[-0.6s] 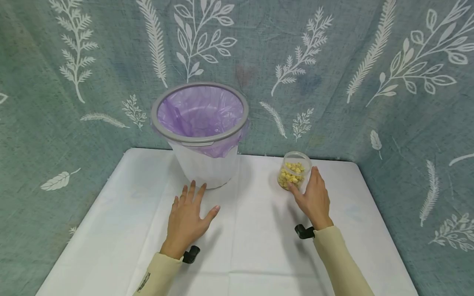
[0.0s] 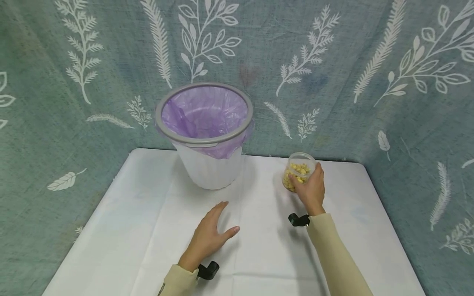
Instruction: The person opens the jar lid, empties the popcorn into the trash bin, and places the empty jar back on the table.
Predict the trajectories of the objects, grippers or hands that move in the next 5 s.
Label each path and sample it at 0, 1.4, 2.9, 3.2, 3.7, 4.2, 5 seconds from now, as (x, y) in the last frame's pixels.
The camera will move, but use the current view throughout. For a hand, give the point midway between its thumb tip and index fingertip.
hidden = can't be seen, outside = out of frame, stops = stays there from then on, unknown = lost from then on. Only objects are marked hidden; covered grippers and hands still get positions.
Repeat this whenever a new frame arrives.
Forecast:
clear plastic jar: (298, 172) (255, 198) (254, 210) (249, 205) (251, 200) (254, 205) (249, 201)
clear round jar lid: (302, 162) (262, 188) (259, 201) (255, 195) (257, 190) (258, 196) (253, 191)
yellow popcorn: (296, 175) (253, 201) (251, 214) (246, 209) (248, 204) (251, 209) (246, 205)
left hand: (225, 213) (238, 206) (245, 215) (241, 208) (242, 204) (244, 210) (241, 205)
right hand: (296, 168) (255, 188) (251, 200) (254, 195) stops

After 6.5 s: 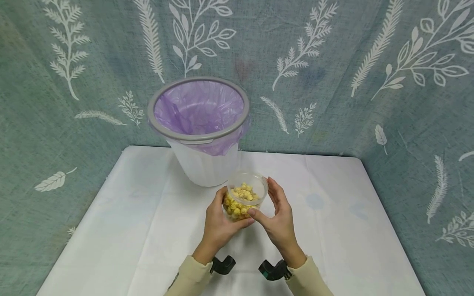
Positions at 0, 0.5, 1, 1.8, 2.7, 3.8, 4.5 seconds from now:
clear plastic jar: (244, 197) (247, 199) (248, 205) (245, 210) (240, 213) stops
clear round jar lid: (247, 187) (252, 189) (252, 195) (270, 185) (294, 182) (289, 187) (286, 186)
yellow popcorn: (241, 201) (245, 203) (245, 209) (243, 214) (238, 215) stops
left hand: (236, 202) (238, 204) (239, 209) (235, 214) (230, 216) stops
right hand: (250, 191) (248, 191) (247, 195) (266, 187) (289, 182) (285, 187) (282, 174)

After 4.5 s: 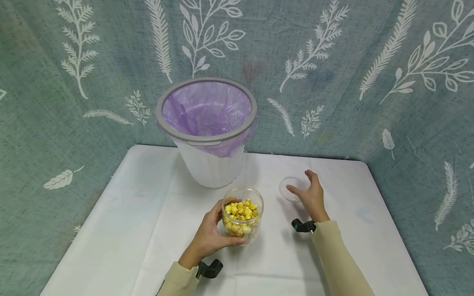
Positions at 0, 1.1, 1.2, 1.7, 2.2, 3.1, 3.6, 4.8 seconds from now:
clear plastic jar: (242, 215) (237, 214) (237, 214) (229, 211) (201, 196) (129, 130) (134, 92) (190, 84)
yellow popcorn: (241, 217) (237, 218) (236, 217) (229, 213) (202, 200) (132, 137) (133, 99) (184, 89)
left hand: (232, 218) (228, 218) (227, 217) (220, 214) (192, 200) (124, 137) (127, 100) (175, 88)
right hand: (288, 177) (243, 109) (240, 109) stops

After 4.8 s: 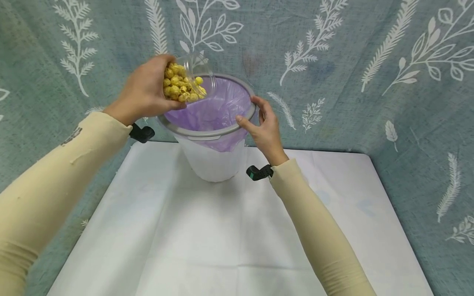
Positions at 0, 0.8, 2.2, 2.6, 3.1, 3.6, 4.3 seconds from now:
clear plastic jar: (187, 80) (192, 86) (195, 88) (195, 88) (194, 89) stops
yellow popcorn: (182, 85) (189, 90) (191, 93) stops

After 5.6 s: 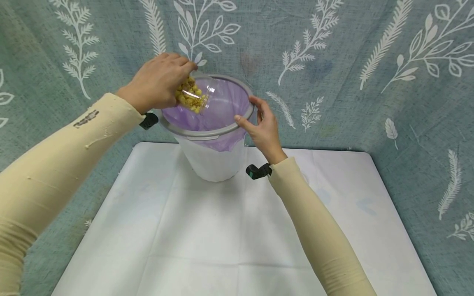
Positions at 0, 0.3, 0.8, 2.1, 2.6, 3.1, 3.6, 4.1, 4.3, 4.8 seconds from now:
yellow popcorn: (190, 96) (191, 96) (191, 96) (200, 104) (194, 105) (193, 103) (194, 104) (194, 104) (194, 106) hidden
left hand: (178, 86) (179, 87) (177, 86) (180, 81) (179, 81) (182, 80) (184, 82) (185, 83) (187, 84) (189, 81)

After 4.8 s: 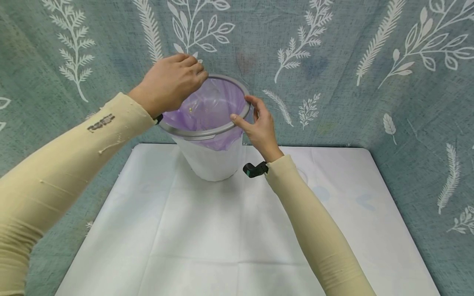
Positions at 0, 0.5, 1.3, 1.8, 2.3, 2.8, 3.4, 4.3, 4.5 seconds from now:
clear plastic jar: (194, 94) (194, 95) (200, 88) (202, 84) (202, 90) (201, 87) (199, 88) (229, 178) (234, 197)
left hand: (183, 81) (182, 83) (179, 88) (185, 94) (189, 100) (192, 96) (192, 97) (221, 190) (227, 206)

